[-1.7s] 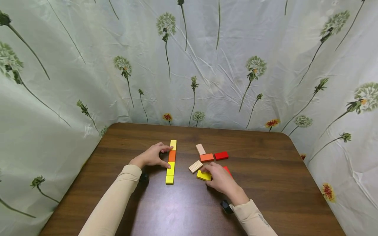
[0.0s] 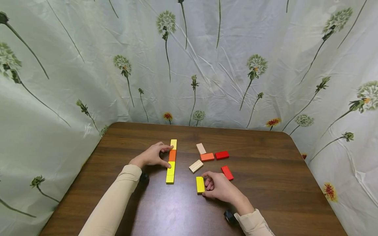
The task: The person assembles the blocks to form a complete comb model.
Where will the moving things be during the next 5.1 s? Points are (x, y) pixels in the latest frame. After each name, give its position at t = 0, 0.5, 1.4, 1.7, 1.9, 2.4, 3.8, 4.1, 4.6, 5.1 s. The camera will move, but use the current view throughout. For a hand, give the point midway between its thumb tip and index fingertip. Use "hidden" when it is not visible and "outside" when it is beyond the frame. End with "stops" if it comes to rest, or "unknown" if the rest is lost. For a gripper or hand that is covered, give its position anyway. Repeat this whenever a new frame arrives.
yellow block: (200, 185) (187, 190) (171, 192) stops
right hand: (201, 188) (187, 194) (171, 196) (169, 196) stops

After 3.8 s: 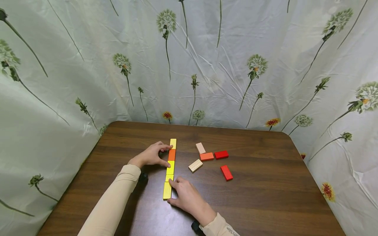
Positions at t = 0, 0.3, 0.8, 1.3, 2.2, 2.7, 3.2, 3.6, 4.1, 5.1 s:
right hand: (166, 193) (166, 193) (167, 195) (167, 195) (166, 195) (177, 188) (210, 172) (225, 174) (225, 176) (223, 177)

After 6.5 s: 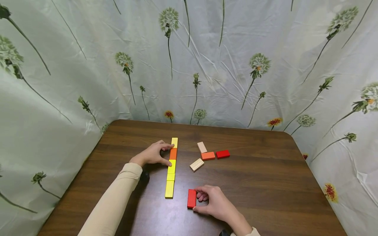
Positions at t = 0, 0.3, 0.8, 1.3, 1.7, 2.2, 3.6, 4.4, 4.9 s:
red block: (191, 199) (183, 207) (176, 213) (171, 214) (170, 212) (170, 210) (167, 208) stops
right hand: (191, 203) (183, 211) (175, 216) (170, 216) (169, 215) (169, 213) (165, 212) (179, 186) (202, 153)

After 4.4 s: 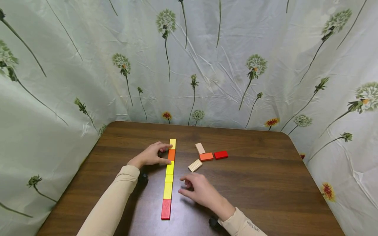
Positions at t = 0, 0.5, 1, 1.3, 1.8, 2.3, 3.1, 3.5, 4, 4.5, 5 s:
pale wooden block: (200, 148) (200, 148) (200, 148) (200, 147) (199, 147) (199, 147) (197, 145) (191, 145) (187, 145) (184, 145) (183, 144)
right hand: (178, 187) (200, 154) (200, 153) (199, 153) (201, 151) (201, 149) (200, 148) (194, 148) (190, 148) (186, 147) (186, 146)

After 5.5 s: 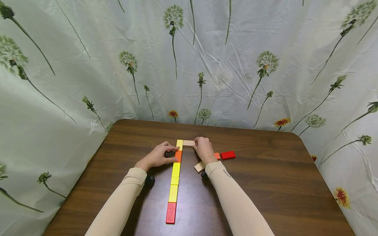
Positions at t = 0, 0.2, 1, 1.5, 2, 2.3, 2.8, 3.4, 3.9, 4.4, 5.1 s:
striped wooden block: (201, 167) (201, 167) (201, 167) (201, 167) (201, 167) (201, 166) (201, 166) (198, 158) (194, 154) (189, 153) (188, 153)
right hand: (192, 145) (192, 145) (198, 149) (202, 155) (204, 163) (204, 165) (203, 166) (200, 160) (196, 156) (191, 156) (190, 155)

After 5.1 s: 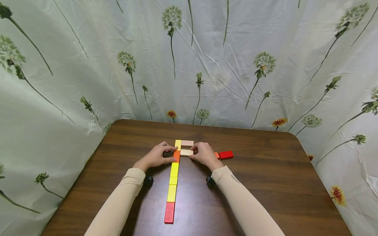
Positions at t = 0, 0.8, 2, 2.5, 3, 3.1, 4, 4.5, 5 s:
orange block: (216, 155) (216, 155) (212, 158) (214, 158) (214, 158) (214, 158) (209, 156) (199, 161) (191, 163)
right hand: (188, 155) (188, 156) (206, 155) (212, 157) (214, 157) (214, 157) (211, 157) (201, 163) (192, 166)

